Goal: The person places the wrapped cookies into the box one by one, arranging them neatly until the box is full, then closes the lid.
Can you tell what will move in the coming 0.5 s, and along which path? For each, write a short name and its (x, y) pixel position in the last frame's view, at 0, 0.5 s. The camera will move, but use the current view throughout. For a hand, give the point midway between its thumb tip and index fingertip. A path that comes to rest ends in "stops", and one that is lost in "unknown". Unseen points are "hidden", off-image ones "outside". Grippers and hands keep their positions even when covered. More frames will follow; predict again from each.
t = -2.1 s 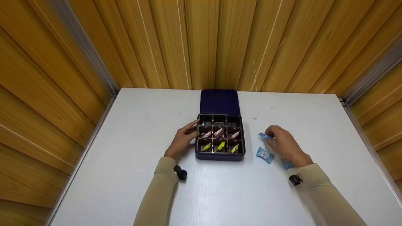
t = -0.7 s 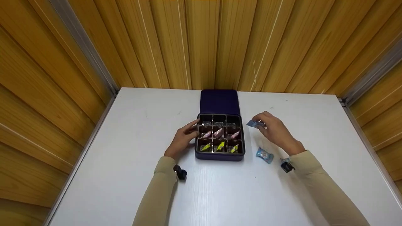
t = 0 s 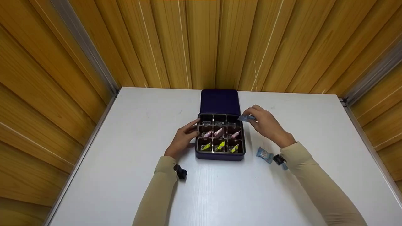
blue wrapped cookie: (247, 118) (238, 115)
right hand: (249, 120) (240, 117)

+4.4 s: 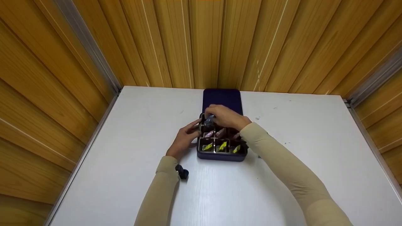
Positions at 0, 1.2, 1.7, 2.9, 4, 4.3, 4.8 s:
right hand: (211, 121) (212, 123) (215, 122) (232, 121) (247, 131) (251, 134) (258, 140)

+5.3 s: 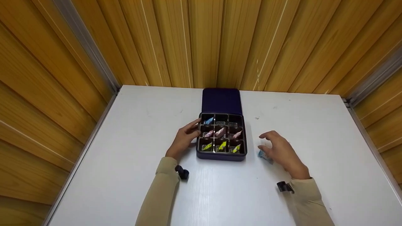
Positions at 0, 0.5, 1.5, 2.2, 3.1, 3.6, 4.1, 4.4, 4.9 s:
blue wrapped cookie: (264, 155) (264, 155) (266, 152) (267, 149) (266, 146) (266, 146) (264, 142) (263, 139) (260, 134)
right hand: (263, 144) (264, 152) (267, 155) (270, 151) (269, 149) (270, 149) (268, 145) (266, 141) (264, 136)

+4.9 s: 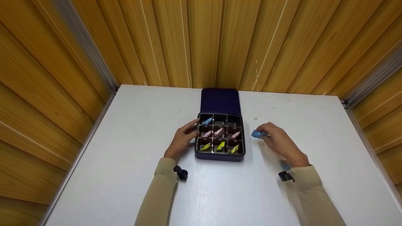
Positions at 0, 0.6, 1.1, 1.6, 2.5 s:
blue wrapped cookie: (259, 134) (253, 127) (248, 123) (243, 120) (234, 117)
right hand: (263, 137) (257, 130) (252, 126) (246, 123) (237, 120)

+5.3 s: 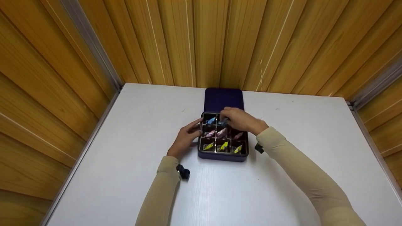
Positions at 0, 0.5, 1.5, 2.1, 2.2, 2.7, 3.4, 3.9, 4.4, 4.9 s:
right hand: (226, 124) (226, 124) (231, 123) (235, 125) (236, 126) (243, 130) (257, 137) (269, 142) (278, 147) (288, 154)

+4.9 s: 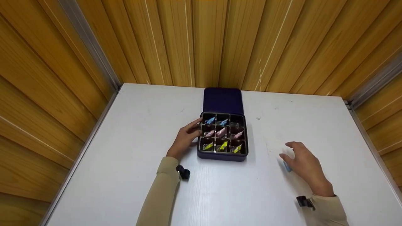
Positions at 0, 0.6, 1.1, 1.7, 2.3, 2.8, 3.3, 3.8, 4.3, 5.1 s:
blue wrapped cookie: (287, 166) (287, 166) (290, 163) (288, 162) (287, 160) (289, 158) (290, 156) (289, 153) (285, 148) (272, 133)
right hand: (288, 153) (288, 160) (294, 166) (291, 165) (290, 164) (292, 161) (292, 159) (290, 155) (286, 150) (274, 136)

